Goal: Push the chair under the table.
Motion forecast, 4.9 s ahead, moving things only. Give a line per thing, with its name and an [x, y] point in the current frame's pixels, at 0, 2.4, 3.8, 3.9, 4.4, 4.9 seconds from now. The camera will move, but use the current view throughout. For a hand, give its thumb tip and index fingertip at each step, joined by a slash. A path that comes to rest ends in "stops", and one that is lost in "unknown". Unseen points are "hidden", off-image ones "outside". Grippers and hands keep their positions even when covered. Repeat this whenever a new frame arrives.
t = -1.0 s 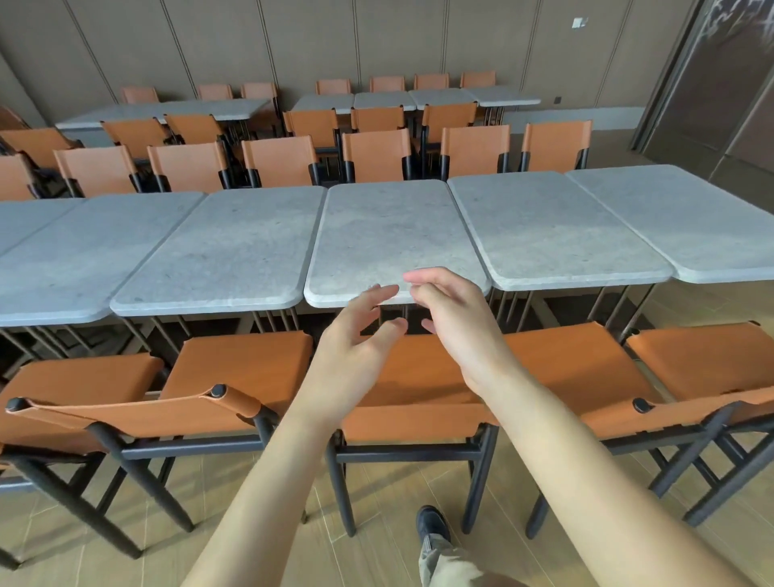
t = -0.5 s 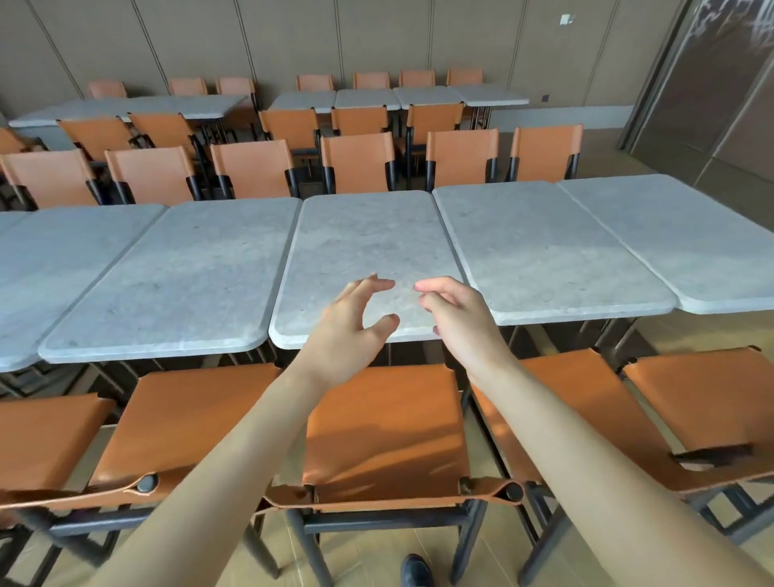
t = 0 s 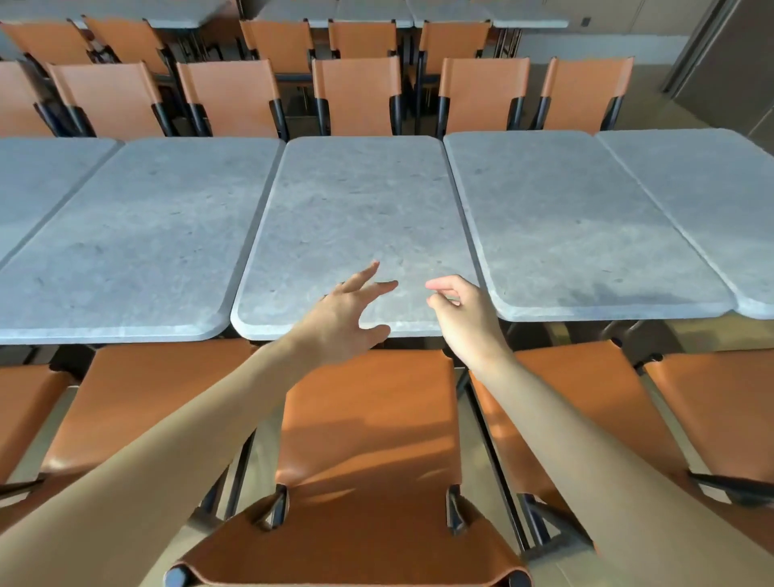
gray stone-top table: [357, 224] [364, 250] [361, 244] [363, 244] [367, 239] [357, 227]
left hand: [385, 327]/[397, 278] [376, 338]/[380, 288] [376, 331]/[380, 284] [378, 331]/[381, 282] [377, 298]/[378, 279] [417, 274]/[427, 257]
right hand: [436, 294]/[424, 281] [488, 300]/[519, 306] [450, 306]/[454, 289] [450, 304]/[454, 287] [449, 299]/[453, 286] [448, 280]/[456, 287]

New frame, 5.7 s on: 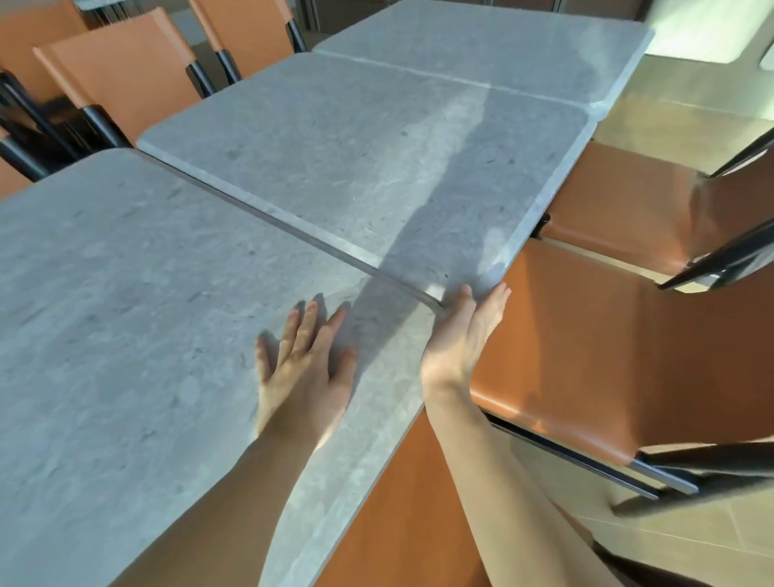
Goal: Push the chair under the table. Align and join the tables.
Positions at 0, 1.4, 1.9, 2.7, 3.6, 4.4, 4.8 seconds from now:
gray stone-top table: [157, 351] [168, 342] [170, 343] [174, 342] [146, 338] [96, 410] [95, 369]
left hand: [346, 343]/[341, 299] [346, 343]/[338, 299] [347, 343]/[341, 297] [347, 343]/[340, 298] [346, 347]/[341, 299] [351, 376]/[320, 337] [388, 448]/[344, 396]
right hand: [468, 291]/[505, 280] [465, 305]/[492, 290] [480, 302]/[496, 290] [471, 292]/[490, 288] [365, 318]/[381, 278] [361, 332]/[379, 279] [400, 361]/[384, 302]

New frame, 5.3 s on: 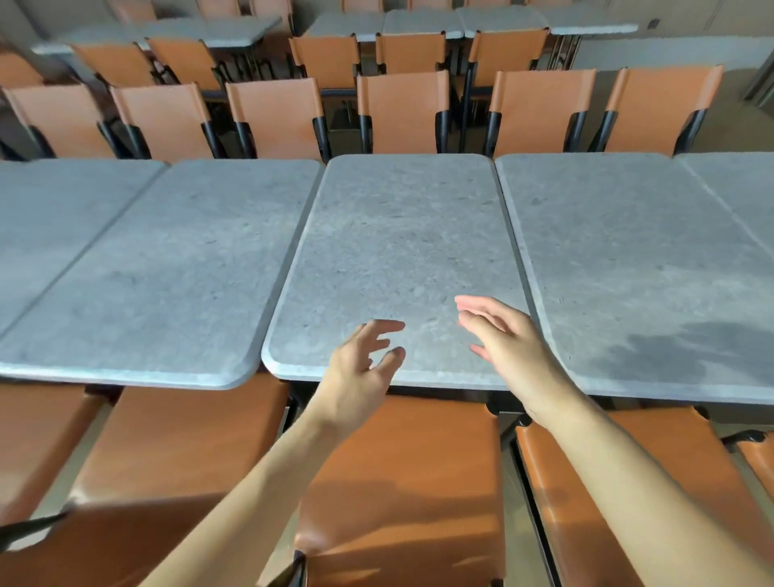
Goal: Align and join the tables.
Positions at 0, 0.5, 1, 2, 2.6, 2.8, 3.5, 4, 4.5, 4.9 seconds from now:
left hand: [396, 349]/[408, 328] outside/[40, 429] unknown
right hand: [461, 313]/[450, 297] [273, 428]/[241, 384] unknown

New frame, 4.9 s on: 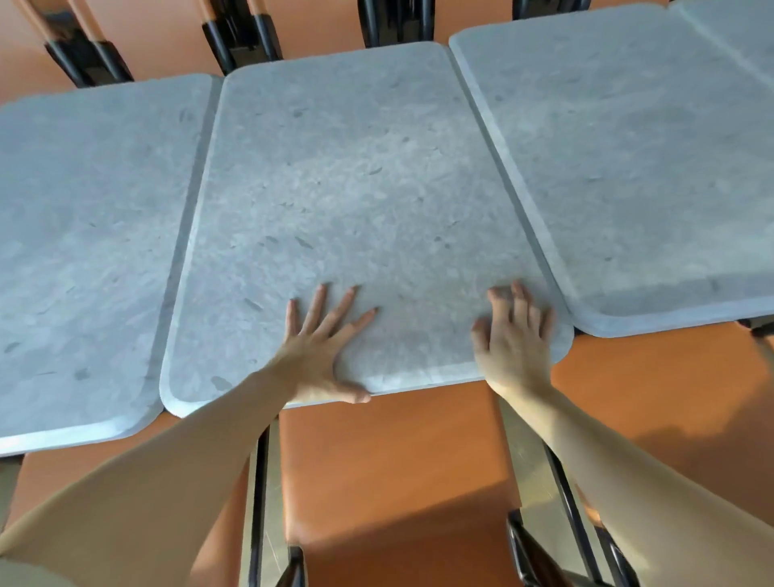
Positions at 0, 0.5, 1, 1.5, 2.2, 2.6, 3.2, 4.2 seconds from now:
gray stone-top table: [353, 212] [353, 218] [346, 223] [346, 230] [344, 227] [343, 222] [340, 212] [355, 217]
left hand: [367, 400]/[374, 304] [372, 396]/[373, 306] [361, 344]/[339, 285] [359, 357]/[341, 286] [361, 348]/[343, 283] [361, 345]/[344, 278] [362, 328]/[344, 271] [364, 317]/[370, 289]
right hand: [482, 323]/[494, 303] [484, 331]/[494, 303] [468, 319]/[489, 294] [459, 323]/[461, 281] [457, 321]/[462, 278] [456, 313]/[460, 273] [454, 304]/[459, 266] [473, 304]/[473, 278]

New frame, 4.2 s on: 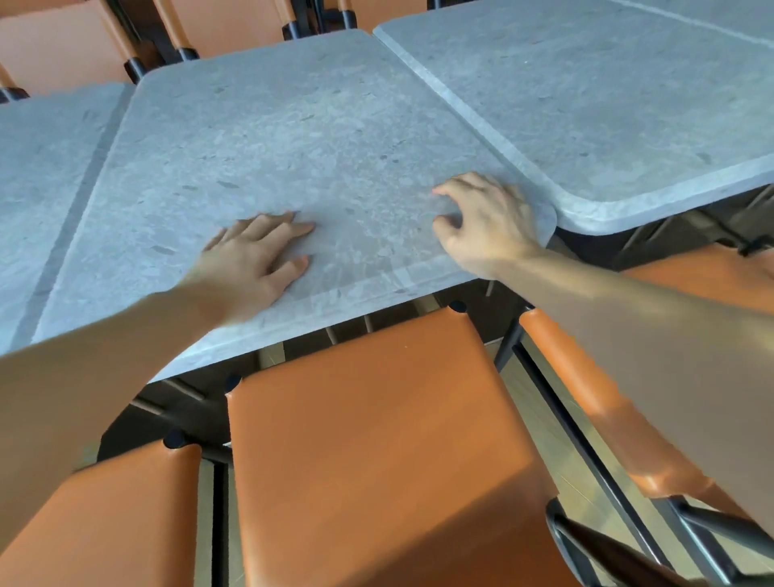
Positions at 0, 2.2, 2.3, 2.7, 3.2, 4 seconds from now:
gray stone-top table: [290, 169] [366, 131] [369, 125] [371, 120] [360, 123] [269, 171]
left hand: [307, 246]/[313, 225] [505, 165]/[520, 160] [502, 169]/[519, 162] [503, 169]/[520, 159] [503, 172]/[519, 160] [391, 307]/[379, 212]

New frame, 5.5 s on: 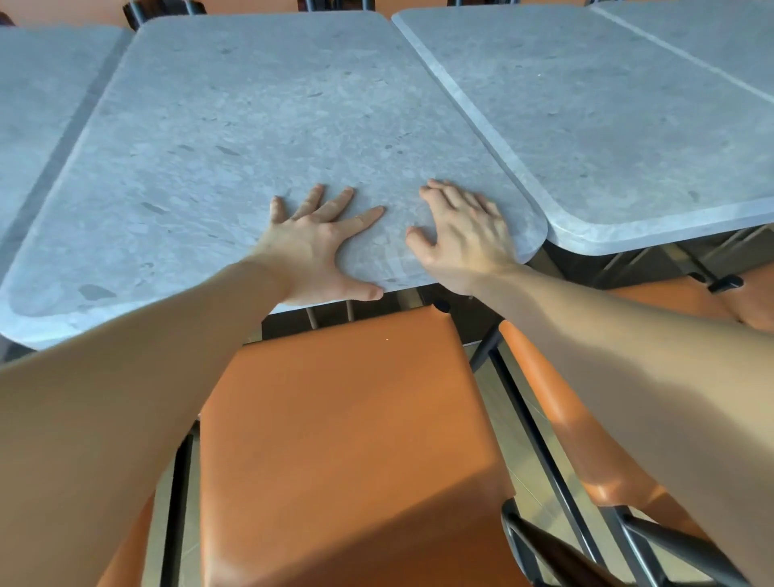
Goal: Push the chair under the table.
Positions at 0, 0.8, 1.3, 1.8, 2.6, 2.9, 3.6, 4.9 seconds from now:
gray stone-top table: [272, 139] [297, 116] [297, 116] [297, 116] [297, 116] [297, 116] hidden hidden
left hand: [384, 294]/[383, 201] [424, 185]/[413, 170] unknown
right hand: [415, 226]/[425, 189] [472, 127]/[457, 122] unknown

